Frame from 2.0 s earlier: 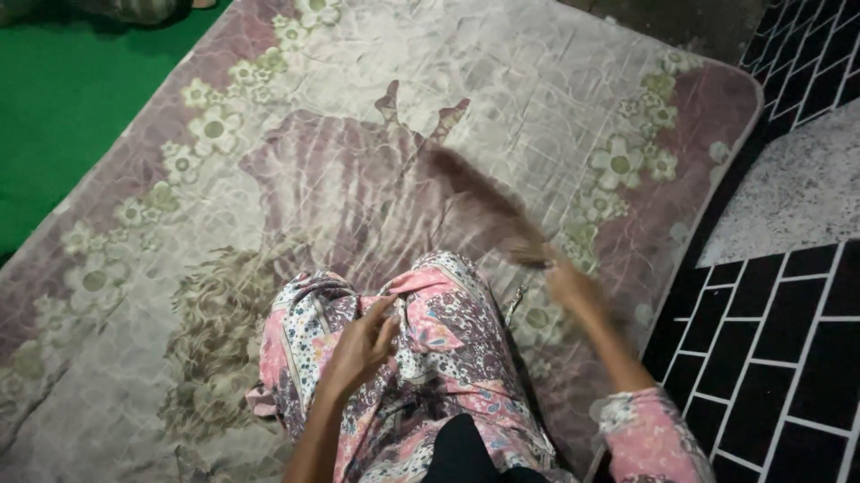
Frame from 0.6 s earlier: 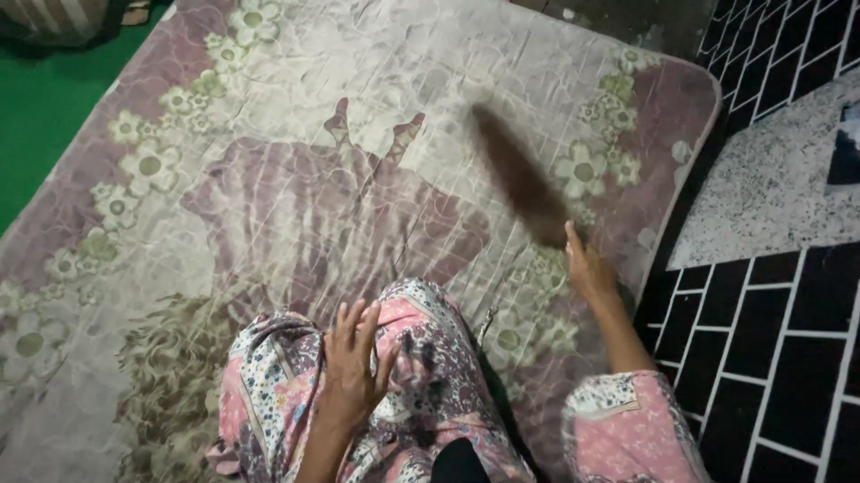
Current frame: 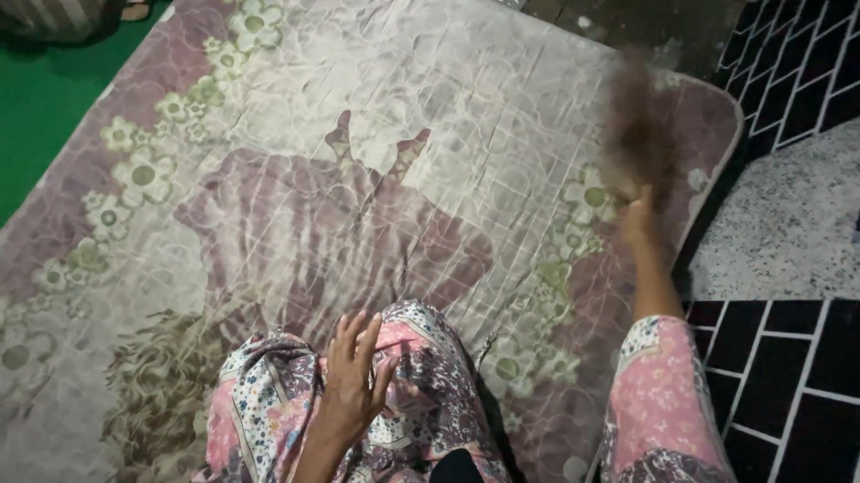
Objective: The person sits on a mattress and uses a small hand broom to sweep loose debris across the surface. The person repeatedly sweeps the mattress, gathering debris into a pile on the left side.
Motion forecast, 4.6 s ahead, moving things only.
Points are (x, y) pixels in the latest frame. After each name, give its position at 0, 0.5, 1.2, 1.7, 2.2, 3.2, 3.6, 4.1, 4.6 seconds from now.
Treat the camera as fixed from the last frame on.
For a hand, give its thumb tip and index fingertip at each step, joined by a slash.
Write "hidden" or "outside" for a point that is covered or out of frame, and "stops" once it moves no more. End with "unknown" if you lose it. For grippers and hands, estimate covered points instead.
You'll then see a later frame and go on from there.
brown feather duster with purple handle: (634, 145) (597, 142) (524, 156) (477, 195) (454, 249) (604, 247) (509, 228) (591, 179) (663, 166)
left hand: (393, 362)/(378, 317) (385, 361)/(371, 317) (360, 380)/(341, 339) (343, 399)/(316, 359) (335, 408)/(310, 369) (353, 415)/(337, 373) (355, 403)/(339, 362) (361, 389)/(345, 349) (383, 366)/(365, 322)
right hand: (631, 205)/(640, 186) (583, 224)/(595, 185) (526, 240)/(522, 219) (513, 273)/(514, 271) (516, 307)/(509, 274) (590, 323)/(606, 295) (543, 286)/(547, 262) (584, 254)/(600, 225) (614, 233)/(636, 203)

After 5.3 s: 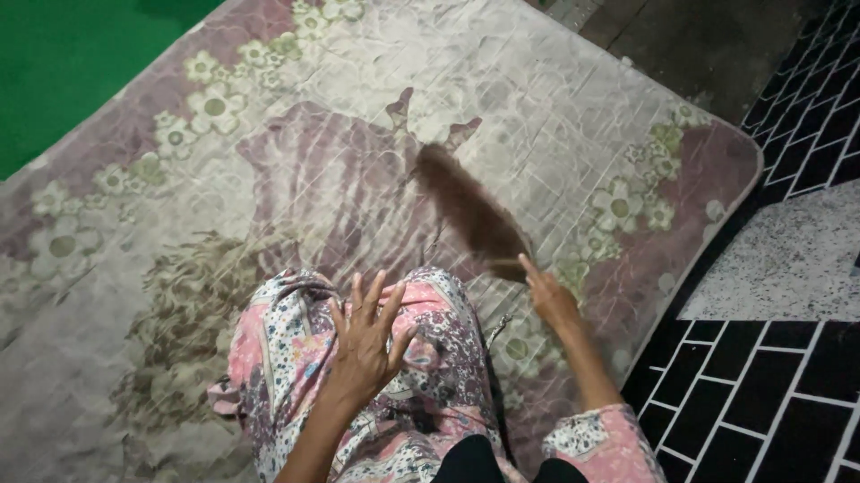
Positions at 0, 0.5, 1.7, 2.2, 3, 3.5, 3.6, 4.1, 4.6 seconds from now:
brown feather duster with purple handle: (484, 225) (466, 239) (599, 217) (632, 255) (515, 175) (519, 174) (504, 189) (405, 197) (420, 166)
left hand: (413, 331)/(405, 286) (383, 343)/(371, 300) (373, 347)/(363, 305) (387, 343)/(378, 303) (382, 328)/(370, 288) (399, 301)/(389, 268) (414, 289)/(405, 258) (341, 256)/(342, 216) (338, 201)/(346, 172)
right hand: (537, 279)/(531, 252) (519, 287)/(515, 261) (572, 296)/(579, 272) (592, 311)/(606, 291) (513, 232)/(520, 215) (501, 238)/(508, 231) (480, 244)/(488, 239) (423, 282)/(431, 252) (446, 272)/(445, 245)

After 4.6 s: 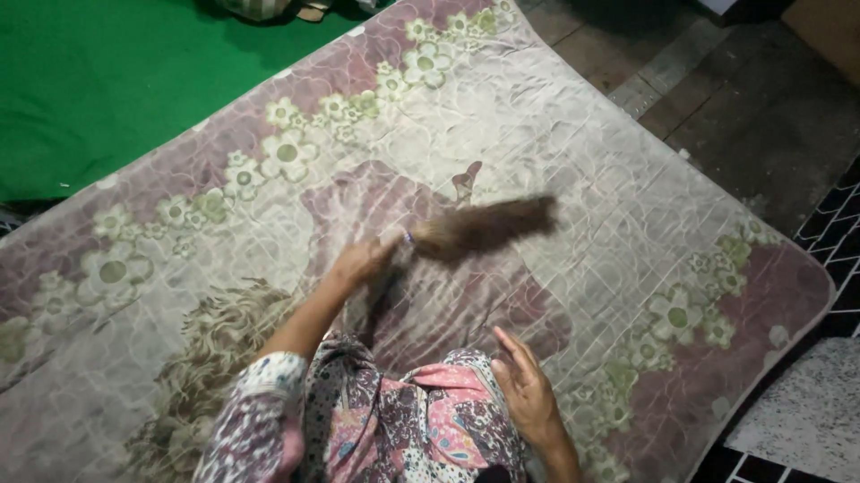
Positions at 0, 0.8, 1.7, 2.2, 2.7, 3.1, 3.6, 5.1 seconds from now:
brown feather duster with purple handle: (470, 231) (152, 272) outside outside (104, 376) (107, 348) (131, 285) (374, 246)
left hand: (383, 252)/(396, 226) (190, 366)/(172, 349) outside (91, 413)/(59, 420) (190, 387)/(194, 377) (186, 365)/(189, 356) (161, 358)/(149, 340) (303, 318)/(311, 291)
right hand: (496, 365)/(497, 332) (490, 398)/(488, 357) (484, 433)/(477, 388) (474, 434)/(463, 388) (447, 438)/(434, 393) (454, 435)/(442, 389) (461, 435)/(451, 387) (472, 457)/(486, 395)

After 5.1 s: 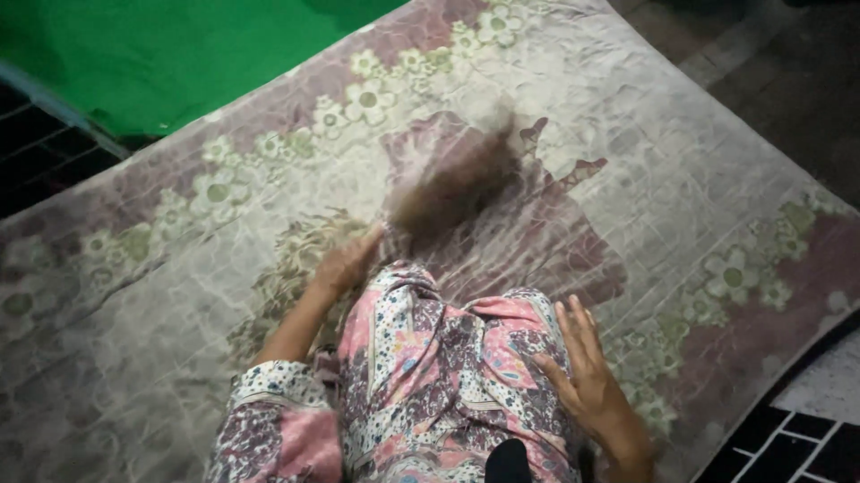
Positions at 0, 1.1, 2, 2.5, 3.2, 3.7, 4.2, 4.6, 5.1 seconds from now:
brown feather duster with purple handle: (441, 188) (621, 260) (435, 110) (292, 132) (325, 211) (210, 198) (381, 226) (310, 177) (446, 195)
left hand: (371, 250)/(381, 225) (531, 269)/(551, 245) (396, 173)/(388, 153) (306, 203)/(291, 190) (275, 285)/(266, 261) (241, 255)/(228, 245) (313, 296)/(309, 269) (306, 269)/(295, 254) (368, 247)/(380, 223)
right hand: (540, 359)/(556, 306) (588, 354)/(611, 309) (586, 334)/(599, 290) (563, 336)/(571, 288) (540, 359)/(542, 310) (540, 368)/(539, 317) (538, 368)/(536, 320) (534, 371)/(536, 321) (543, 367)/(553, 318)

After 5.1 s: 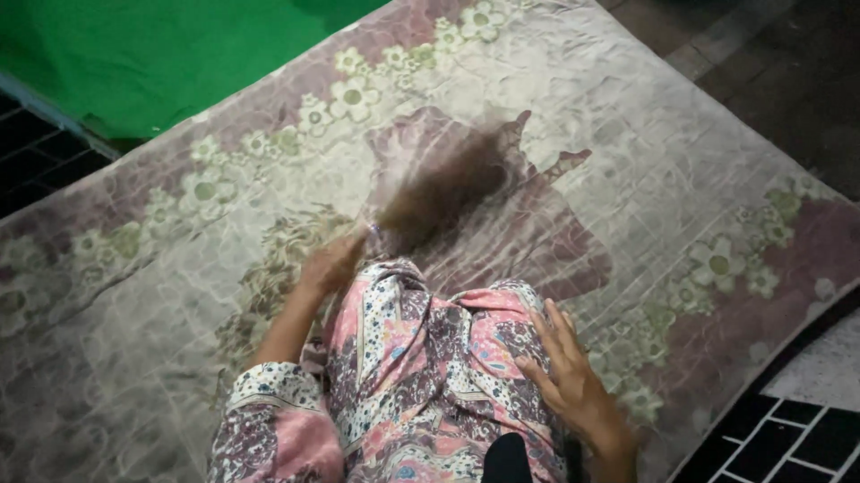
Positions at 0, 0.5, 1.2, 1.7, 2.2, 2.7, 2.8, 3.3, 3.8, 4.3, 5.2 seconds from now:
brown feather duster with purple handle: (430, 195) (501, 227) (510, 99) (318, 94) (194, 186) (142, 238) (211, 203) (290, 141) (486, 244) (581, 277) (638, 245)
left hand: (354, 248)/(365, 224) (409, 254)/(418, 219) (487, 189)/(486, 158) (343, 160)/(331, 150) (247, 249)/(228, 238) (214, 291)/(192, 284) (245, 296)/(227, 282) (307, 240)/(296, 226) (499, 343)/(491, 321) (480, 342)/(479, 299) (509, 333)/(517, 293)
right hand: (522, 362)/(532, 313) (532, 354)/(544, 305) (541, 332)/(552, 291) (547, 329)/(556, 288) (522, 341)/(528, 293) (508, 358)/(510, 309) (505, 363)/(509, 313) (501, 359)/(505, 320) (491, 314)/(483, 314) (609, 344)/(608, 351) (653, 318)/(650, 327)

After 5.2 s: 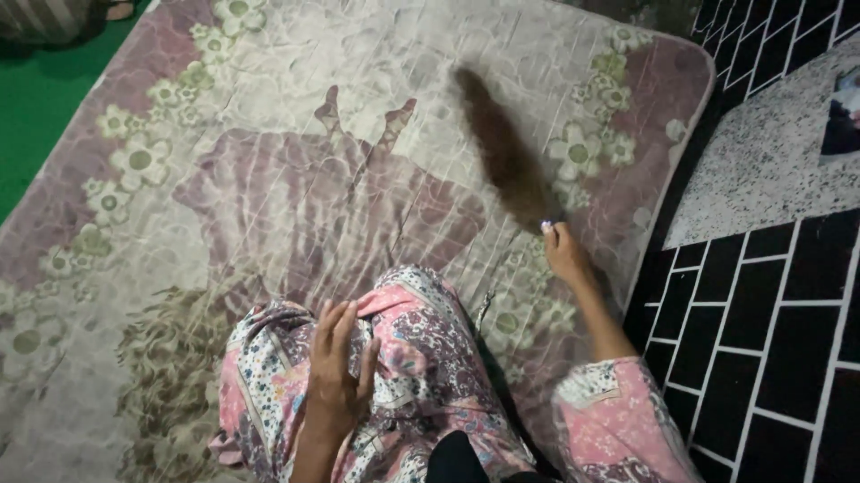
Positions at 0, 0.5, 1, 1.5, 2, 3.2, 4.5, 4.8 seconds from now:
brown feather duster with purple handle: (511, 164) (553, 132) (461, 190) (420, 223) (422, 169) (571, 232) (664, 203) (596, 195)
left hand: (374, 345)/(358, 305) (389, 333)/(375, 292) (381, 327)/(362, 290) (358, 351)/(337, 316) (322, 378)/(290, 349) (363, 383)/(335, 342) (364, 381)/(337, 339) (377, 376)/(352, 331)
right hand: (552, 227)/(555, 235) (590, 191)/(587, 202) (525, 240)/(527, 245) (482, 259)/(490, 261) (458, 222)/(469, 230) (582, 297)/(587, 306) (628, 263)/(628, 268) (612, 256)/(616, 271)

